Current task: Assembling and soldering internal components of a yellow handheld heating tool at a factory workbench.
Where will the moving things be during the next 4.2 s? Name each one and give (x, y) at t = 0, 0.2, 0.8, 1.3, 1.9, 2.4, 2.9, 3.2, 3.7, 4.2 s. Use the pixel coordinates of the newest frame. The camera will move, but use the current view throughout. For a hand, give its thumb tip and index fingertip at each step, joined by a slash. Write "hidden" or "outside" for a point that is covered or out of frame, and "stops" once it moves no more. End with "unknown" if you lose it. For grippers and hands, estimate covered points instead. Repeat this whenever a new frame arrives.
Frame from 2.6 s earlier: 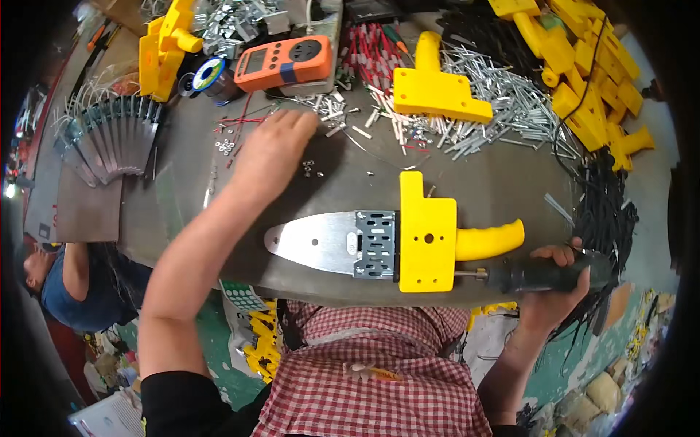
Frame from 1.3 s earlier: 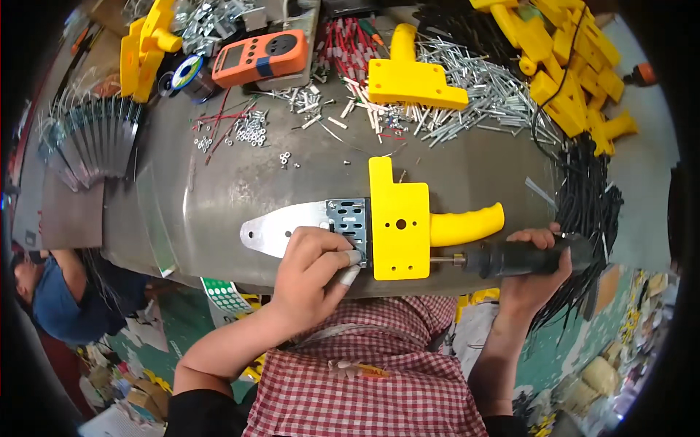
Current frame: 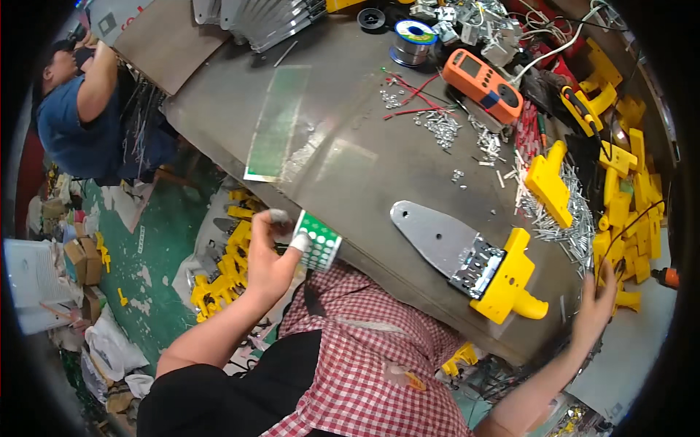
yellow heating tool with metal plate: (490, 275) (490, 275) (490, 275) (493, 275) (478, 270) (474, 271) (482, 267) stops
green dot sticker sheet: (317, 241) (307, 252) (308, 244) (328, 234) stops
left hand: (301, 237)/(282, 216) (312, 246)/(314, 231) (317, 253)/(319, 240) (415, 255)/(445, 227) (408, 274)/(432, 248) (403, 274)/(430, 249) (461, 208)/(464, 161) (457, 136)/(466, 149) (444, 112)/(459, 89) (509, 152)/(509, 144)
right hand: (591, 277)/(605, 263) (356, 258)/(354, 235) (336, 251)/(338, 242) (528, 253)/(529, 251) (515, 158)/(522, 156) (509, 139)/(516, 142) (497, 181)/(500, 178) (535, 168)/(536, 168) (520, 155)/(522, 153) (507, 182)/(511, 174)

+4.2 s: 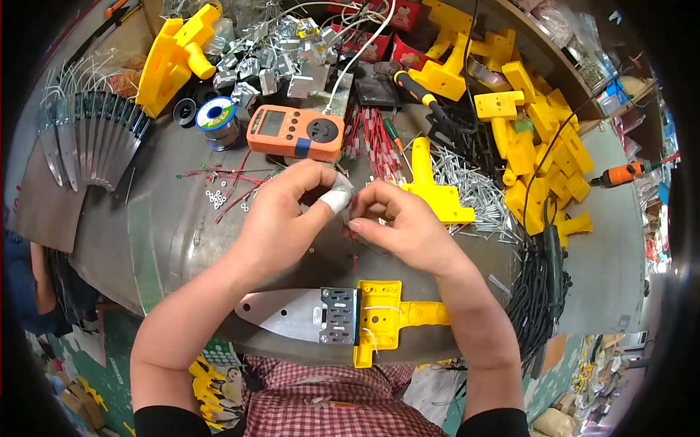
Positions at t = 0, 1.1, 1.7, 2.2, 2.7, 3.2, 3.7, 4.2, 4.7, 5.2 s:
red indicator light wire: hidden hidden (390, 238) (434, 267) (395, 279) (387, 288) (395, 283) (405, 282) (399, 288) (393, 295)
left hand: (338, 199)/(338, 187) (295, 209)/(297, 170) (352, 240)/(363, 226) (273, 392)/(289, 380) (367, 342)/(384, 323) (361, 342)/(377, 328) (364, 349)/(377, 331) (367, 353)/(380, 333) (364, 350)/(381, 331) (378, 358)/(389, 325)
right hand: (350, 229)/(356, 215) (377, 174)/(394, 167) (405, 248)/(405, 245) (437, 288)/(432, 282) (397, 283)/(399, 274) (395, 291)/(395, 285) (450, 241)/(430, 251) (394, 286)/(394, 279) (390, 302)/(384, 291) (391, 299)/(389, 293)

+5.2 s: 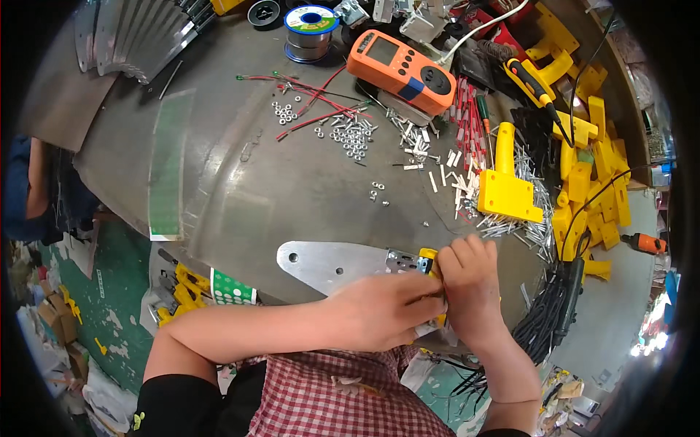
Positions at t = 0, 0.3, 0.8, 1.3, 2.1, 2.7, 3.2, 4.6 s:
yellow heating tool with metal plate: (424, 279) (419, 281) (411, 304) (416, 284) (410, 284) (421, 280) (426, 277) (405, 304)
red indicator light wire: (444, 273) (439, 275) (371, 316) (376, 303) (440, 259) (439, 265) hidden (369, 320)
left hand: (417, 338)/(443, 307) (415, 297)/(416, 239) (409, 327)/(433, 284) (421, 320)/(451, 260) (445, 246)/(443, 235) (413, 288)/(424, 243) (417, 286)/(430, 236) (398, 330)/(427, 286)
right hand: (441, 278)/(445, 272) (443, 278)/(451, 255) (461, 354)/(472, 322) (467, 342)/(472, 310) (432, 266)/(445, 258) (448, 269)/(451, 266) (444, 260)/(449, 255) (454, 360)/(467, 320)

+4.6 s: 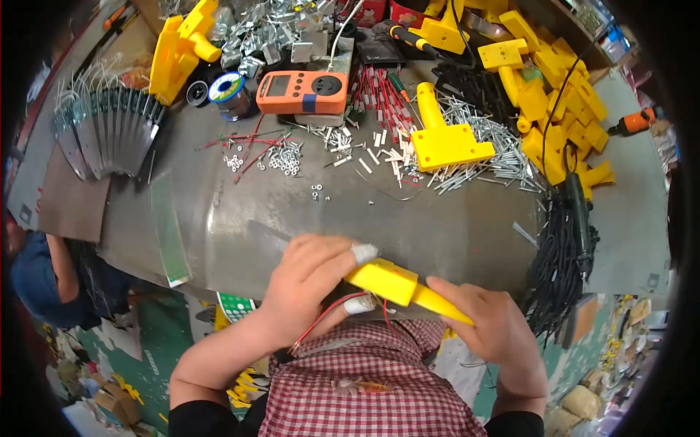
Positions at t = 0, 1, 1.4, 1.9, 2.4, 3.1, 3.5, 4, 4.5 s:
yellow heating tool with metal plate: (370, 279) (357, 289) (355, 287) (375, 267) stops
red indicator light wire: (341, 302) (313, 325) (307, 321) (397, 271) (402, 254) (392, 238) (418, 238) (411, 224) (396, 273)
left hand: (364, 302)/(367, 253) (366, 309)/(366, 271) (367, 303)/(360, 260) (379, 244)/(381, 207) (364, 238)/(364, 228) (363, 245)/(366, 230) (385, 246)/(393, 233) (380, 241)/(396, 213) (356, 269)/(361, 253)
right hand: (445, 321)/(435, 276) (433, 336)/(426, 294) (431, 333)/(423, 291) (449, 288)/(439, 276) (414, 252)/(412, 241) (402, 253)/(403, 245) (409, 244)/(407, 234) (405, 234)/(403, 232) (396, 268)/(396, 262)

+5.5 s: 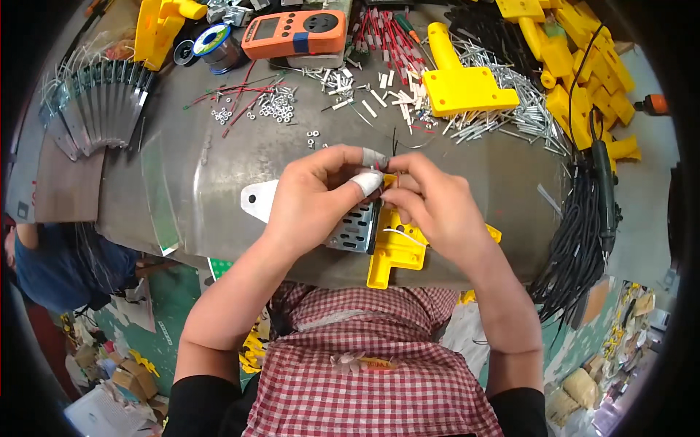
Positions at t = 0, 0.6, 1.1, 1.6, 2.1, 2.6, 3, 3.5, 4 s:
red indicator light wire: (383, 173) (385, 185) (381, 177) (379, 188) (369, 192) (362, 185) (362, 190) (363, 195) (362, 196)
left hand: (370, 179)/(373, 164) (370, 177)/(372, 169) (370, 175)/(369, 166) (367, 179)/(362, 179) (332, 195)/(345, 180) (348, 204)/(349, 189) (346, 196)/(340, 188) (334, 193)/(327, 184) (335, 199)/(336, 192)
right hand: (391, 191)/(395, 178) (389, 192)/(390, 186) (387, 190)/(390, 186) (382, 192)/(385, 183) (379, 204)/(380, 199) (371, 195)/(377, 187) (369, 203)/(374, 195) stops

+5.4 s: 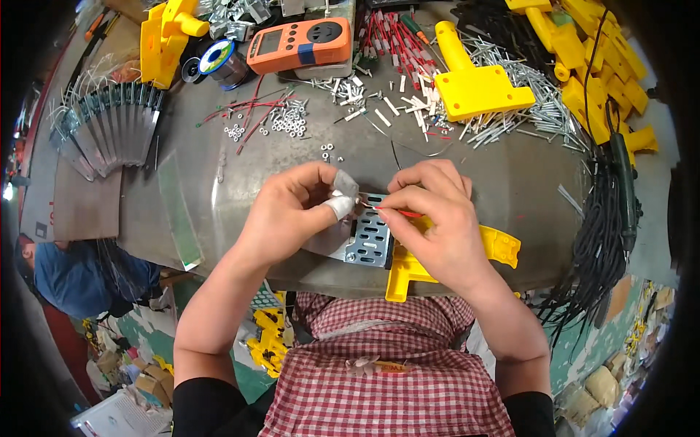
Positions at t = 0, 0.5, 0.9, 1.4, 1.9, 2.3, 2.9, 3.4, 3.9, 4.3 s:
red indicator light wire: (392, 211) (402, 207) (396, 208) (385, 211) (412, 246) stops
bundled black power cord: hidden hidden hidden hidden (615, 257) (673, 218) (568, 197) (554, 194) (558, 196) (562, 198)
left hand: (346, 205)/(351, 189) (361, 216)/(366, 201) (368, 215)/(373, 198) (337, 219)/(331, 209) (328, 282)/(314, 197) (525, 358)/(554, 308) (457, 196)/(474, 160) (341, 120)/(358, 91) (338, 131)/(349, 95) (352, 133)/(365, 103)
right hand: (386, 219)/(393, 212) (394, 221)/(402, 214) (403, 220)/(409, 208) (396, 224)/(399, 210) (634, 233)/(627, 232) unknown

